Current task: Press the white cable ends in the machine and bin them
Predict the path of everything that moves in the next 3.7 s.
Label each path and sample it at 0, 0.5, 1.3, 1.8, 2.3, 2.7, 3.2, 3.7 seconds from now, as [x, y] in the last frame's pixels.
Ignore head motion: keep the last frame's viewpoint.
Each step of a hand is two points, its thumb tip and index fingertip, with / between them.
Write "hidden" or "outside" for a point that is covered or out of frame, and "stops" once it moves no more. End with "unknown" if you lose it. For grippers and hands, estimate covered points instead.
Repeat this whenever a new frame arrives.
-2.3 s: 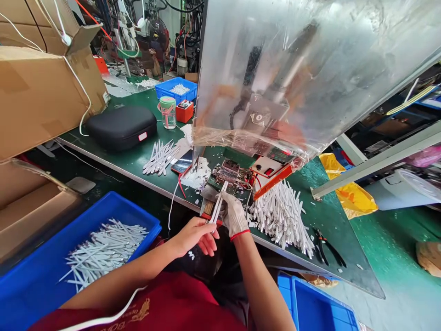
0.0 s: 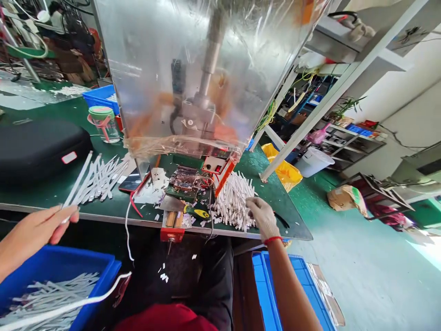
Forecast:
pair of white cables: hidden hidden [243, 189] [205, 205] [180, 213] stops

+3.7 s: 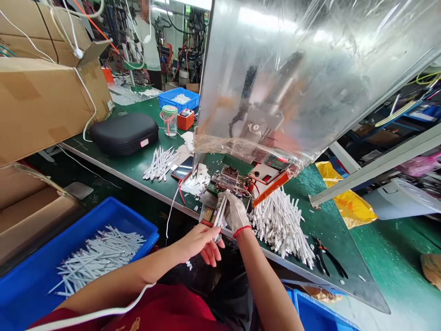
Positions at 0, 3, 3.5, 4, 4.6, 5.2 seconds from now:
pair of white cables: hidden hidden hidden hidden [256, 216] [235, 215]
right hand: [226, 191]/[222, 196] [279, 187]/[282, 187] unknown

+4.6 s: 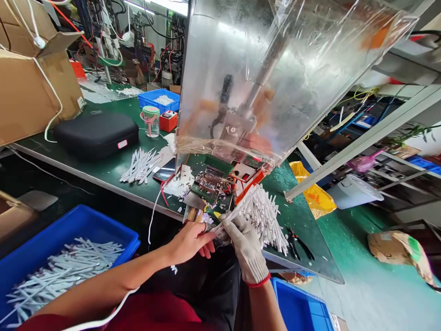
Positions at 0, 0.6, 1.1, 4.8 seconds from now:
pair of white cables: [236, 211] [217, 212] [203, 208] hidden
left hand: [220, 233]/[210, 245] [206, 240]/[203, 248] [202, 229]/[200, 245] [149, 197]/[146, 201]
right hand: [223, 218]/[220, 220] [212, 213]/[210, 221] [201, 204]/[201, 209] [283, 207]/[284, 214]

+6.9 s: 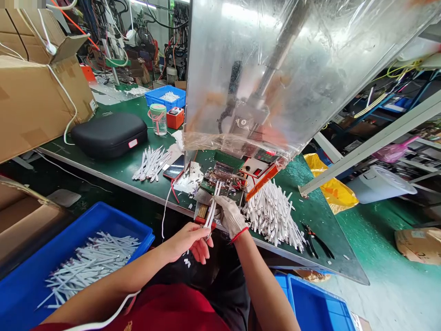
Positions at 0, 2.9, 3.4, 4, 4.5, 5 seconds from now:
pair of white cables: hidden hidden hidden [301, 201] [240, 210] [222, 205]
right hand: [213, 196]/[214, 201] [267, 220]/[265, 219] unknown

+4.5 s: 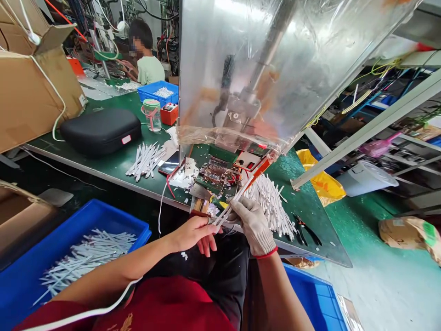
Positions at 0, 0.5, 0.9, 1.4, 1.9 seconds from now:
pair of white cables: [234, 201] [217, 198] [206, 197] stops
left hand: [220, 225]/[221, 234] [212, 227]/[212, 234] [208, 218]/[207, 233] stops
right hand: [231, 199]/[230, 208] [215, 196]/[217, 206] [206, 190]/[204, 197] stops

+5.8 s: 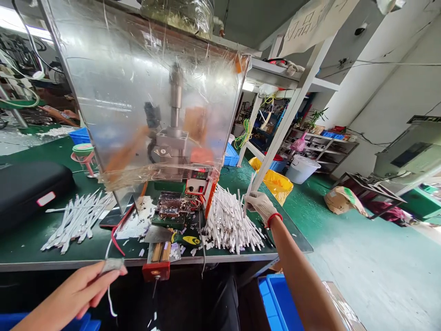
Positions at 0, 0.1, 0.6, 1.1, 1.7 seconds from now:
pair of white cables: [247, 196] [245, 193] [199, 228] [181, 236] [165, 240]
left hand: [118, 266]/[121, 272] [136, 272]/[138, 279] [184, 261]/[183, 275] [170, 271]/[168, 285] [165, 272]/[169, 282]
right hand: [246, 191]/[246, 192] [244, 192]/[244, 194] [191, 232]/[195, 243] [174, 234]/[178, 244] [161, 237]/[162, 247]

